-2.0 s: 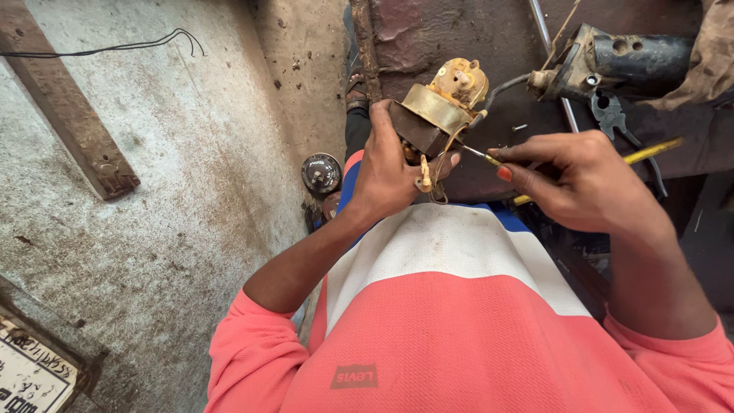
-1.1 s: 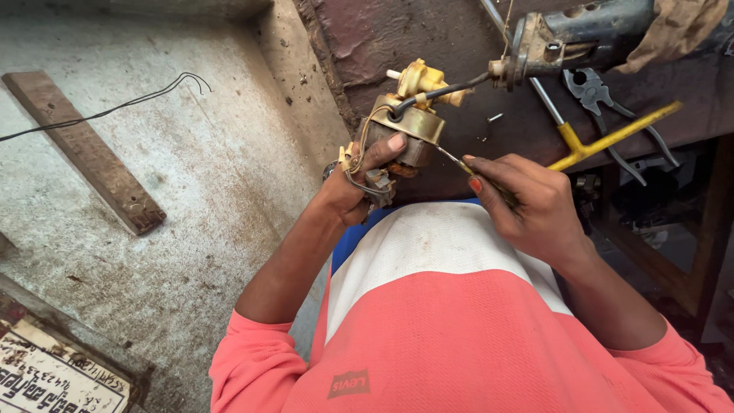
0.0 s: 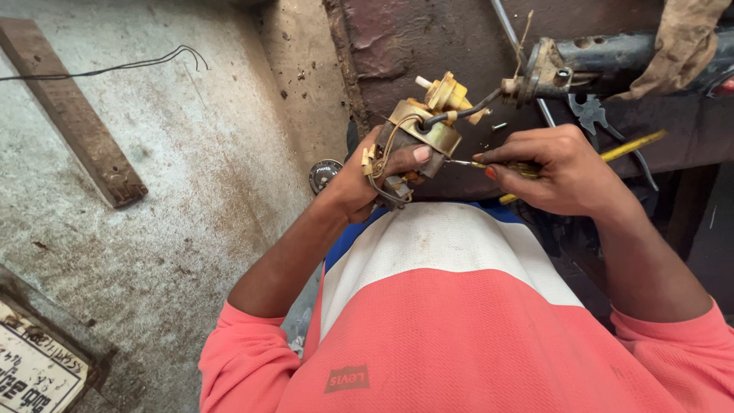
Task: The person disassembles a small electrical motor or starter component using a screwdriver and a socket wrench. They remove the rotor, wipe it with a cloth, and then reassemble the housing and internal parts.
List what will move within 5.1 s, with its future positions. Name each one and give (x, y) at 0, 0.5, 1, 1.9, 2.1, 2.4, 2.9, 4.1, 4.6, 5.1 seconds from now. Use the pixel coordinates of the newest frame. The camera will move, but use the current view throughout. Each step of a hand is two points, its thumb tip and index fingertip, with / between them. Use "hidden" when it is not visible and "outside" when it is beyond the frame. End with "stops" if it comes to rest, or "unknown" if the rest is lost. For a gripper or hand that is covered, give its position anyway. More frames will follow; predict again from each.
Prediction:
yellow-handled screwdriver: (502, 168) (482, 194) (449, 213) (486, 161) hidden hidden hidden hidden (509, 123) (540, 87)
left hand: (425, 153)/(422, 134) (427, 159)/(366, 107) (420, 155)/(396, 120) (425, 162)/(389, 107) (413, 156)/(404, 103) (420, 164)/(410, 107) (411, 148)/(416, 105) (416, 147)/(409, 121) (420, 159)/(391, 95) (415, 165)/(382, 107)
right hand: (492, 174)/(480, 160) (488, 206)/(491, 182) (443, 209)/(448, 191) (485, 174)/(496, 150) (441, 183)/(418, 103) (433, 183)/(404, 88) (444, 173)/(414, 84) (475, 169)/(470, 81) (522, 160)/(525, 134) (499, 102)/(510, 81)

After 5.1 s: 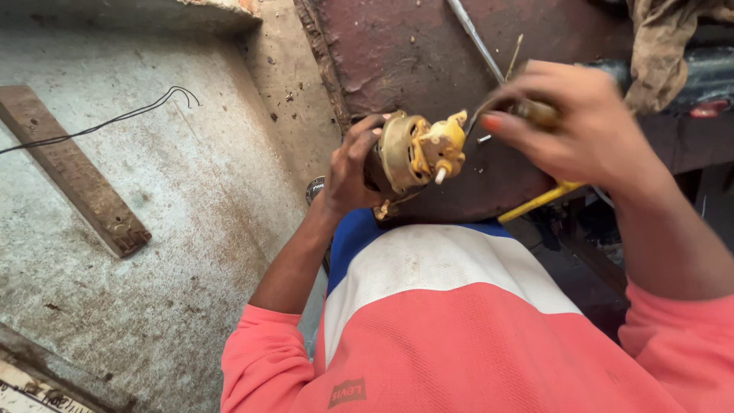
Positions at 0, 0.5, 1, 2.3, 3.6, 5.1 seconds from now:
small electric motor with yellow gearbox: (408, 151) (427, 160) (421, 155) stops
yellow-handled screwdriver: (530, 110) (450, 115) (505, 171) (486, 157) (494, 150) (501, 141)
left hand: (413, 182)/(379, 133) (414, 196)/(395, 142) (420, 185)/(390, 130) (417, 174)/(391, 125) (418, 178)/(392, 123) (416, 171)/(391, 119)
right hand: (493, 126)/(501, 105) (443, 126)/(456, 109) (510, 193)/(493, 154) (484, 174)/(476, 148) (494, 164)/(512, 151) (501, 154)/(492, 133)

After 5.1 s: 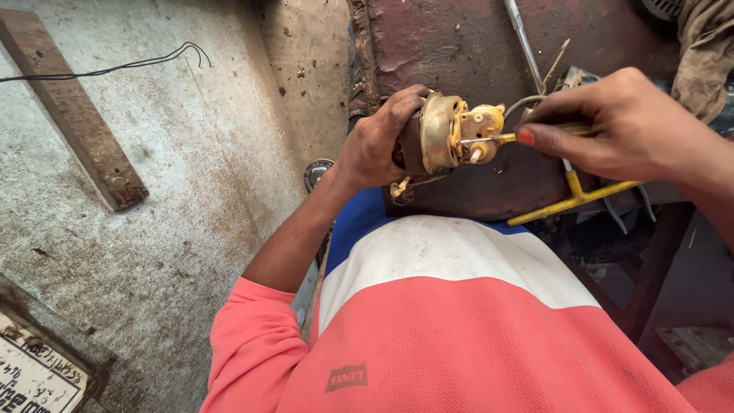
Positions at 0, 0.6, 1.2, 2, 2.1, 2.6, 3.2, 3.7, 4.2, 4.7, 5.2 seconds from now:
small electric motor with yellow gearbox: (444, 134) (443, 134) (448, 130) (441, 141) (443, 151) (446, 158) (445, 158) (446, 158) (443, 151) (444, 152) (439, 143)
yellow-handled screwdriver: (530, 133) (532, 130) (538, 126) (551, 106) (547, 112) (539, 130) (539, 136) (529, 130) (524, 116) (514, 106) (534, 93)
left hand: (434, 155)/(421, 96) (430, 160)/(422, 96) (431, 182)/(425, 88) (426, 150)/(420, 105) (420, 153)/(418, 124) (411, 156)/(421, 137) (411, 152)/(418, 136) (411, 152)/(420, 138) (411, 144)/(419, 123) (410, 146)/(417, 122) (429, 158)/(410, 115)
right hand: (529, 146)/(522, 124) (530, 149)/(518, 120) (531, 139)/(525, 116) (541, 125)/(541, 97) (540, 129)/(540, 102) (536, 145)/(529, 119) (534, 146)/(533, 126) (531, 149)/(538, 121) (525, 130)/(549, 122) (547, 130)/(526, 94) (531, 111)/(524, 83)

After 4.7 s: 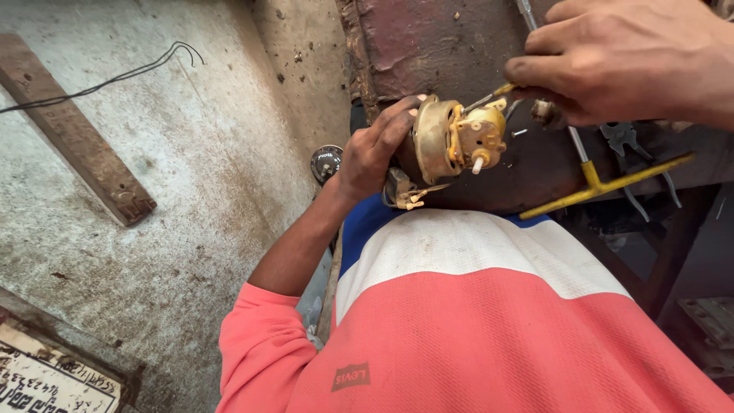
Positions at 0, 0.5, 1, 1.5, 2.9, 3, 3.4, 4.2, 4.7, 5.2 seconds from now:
small electric motor with yellow gearbox: (442, 140) (435, 132) (437, 134) (433, 135) (434, 139) (435, 141) (430, 139) stops
yellow-handled screwdriver: (512, 87) (532, 71) (559, 155) (549, 147) (524, 134) (521, 140) (522, 135) (518, 138) (505, 138) (518, 130)
left hand: (406, 136)/(410, 112) (426, 147)/(402, 105) (448, 185)/(403, 113) (438, 183)/(399, 112) (440, 187)/(401, 110) (437, 192)/(401, 108) (436, 187)/(398, 107) stops
right hand: (548, 110)/(523, 73) (530, 91)/(522, 61) (550, 172)/(551, 137) (546, 156)/(542, 131) (545, 149)/(569, 136) (554, 149)/(552, 125) (535, 154)/(575, 130) (533, 159)/(541, 132) (545, 136)/(536, 105) (542, 147)/(533, 123)

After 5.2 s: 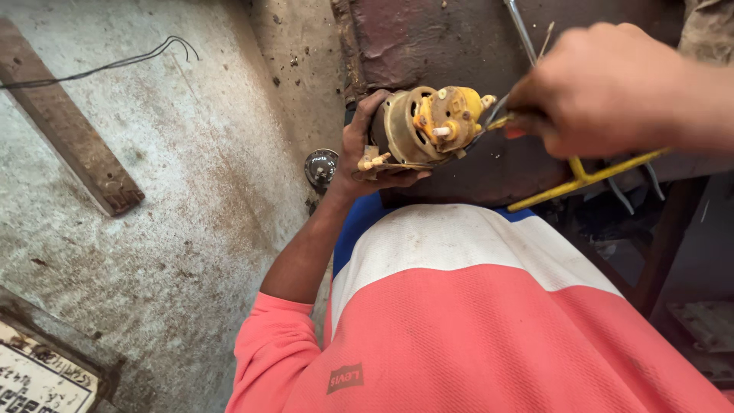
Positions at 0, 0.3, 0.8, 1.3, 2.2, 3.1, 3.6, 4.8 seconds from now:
small electric motor with yellow gearbox: (421, 126) (418, 124) (419, 129) (415, 125) (414, 119) (414, 111) (417, 114) (417, 118)
yellow-handled screwdriver: (509, 119) (491, 131) (484, 132) (513, 113) (524, 115) (469, 182) (502, 179) (499, 168)
left hand: (426, 176)/(389, 93) (424, 174)/(387, 94) (423, 178)/(390, 95) (422, 174)/(383, 92) (422, 171)/(380, 87) (427, 160)/(380, 82) (429, 161)/(382, 89) (431, 164)/(381, 91)
right hand: (533, 135)/(524, 113) (527, 139)/(507, 112) (518, 133)/(489, 104) (506, 128)/(490, 108) (525, 126)/(518, 104) (456, 150)/(466, 140) (465, 157)/(482, 137) (473, 161)/(475, 147)

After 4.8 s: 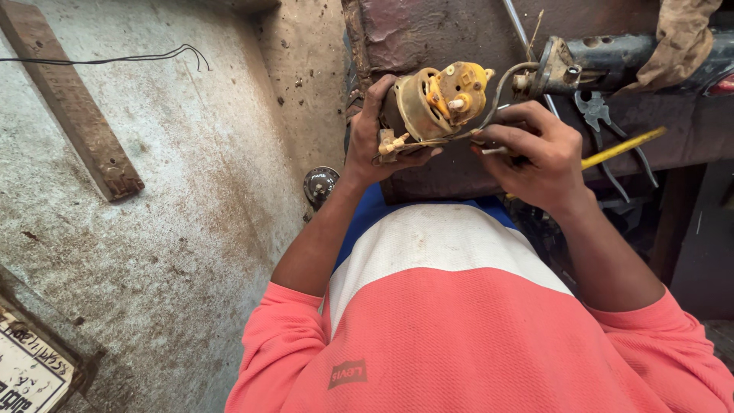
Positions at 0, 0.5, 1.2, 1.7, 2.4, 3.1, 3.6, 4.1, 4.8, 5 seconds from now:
small electric motor with yellow gearbox: (428, 104) (427, 104) (423, 98) (424, 99) (424, 95) (428, 95) (440, 115) (444, 120) stops
yellow-handled screwdriver: (507, 150) (531, 138) (528, 146) (516, 156) (520, 146) (511, 140) (484, 116) (493, 93) (553, 141) (599, 117)
small metal screw: hidden hidden hidden hidden hidden hidden hidden hidden (514, 133) (549, 97)
left hand: (439, 152)/(395, 75) (439, 150)/(395, 76) (437, 147)/(390, 73) (436, 150)/(390, 74) (439, 143)/(390, 75) (442, 143)/(393, 75) (441, 155)/(414, 86) (437, 147)/(418, 91) (435, 149)/(413, 95) (430, 150)/(409, 107)
right hand: (481, 146)/(485, 128) (479, 143)/(494, 125) (471, 142)/(483, 131) (475, 139)/(484, 128) (478, 129)/(492, 143) (493, 123)/(507, 114) (467, 123)/(468, 100) (475, 125)/(472, 105) (521, 138)/(535, 120) (543, 104)/(554, 94)

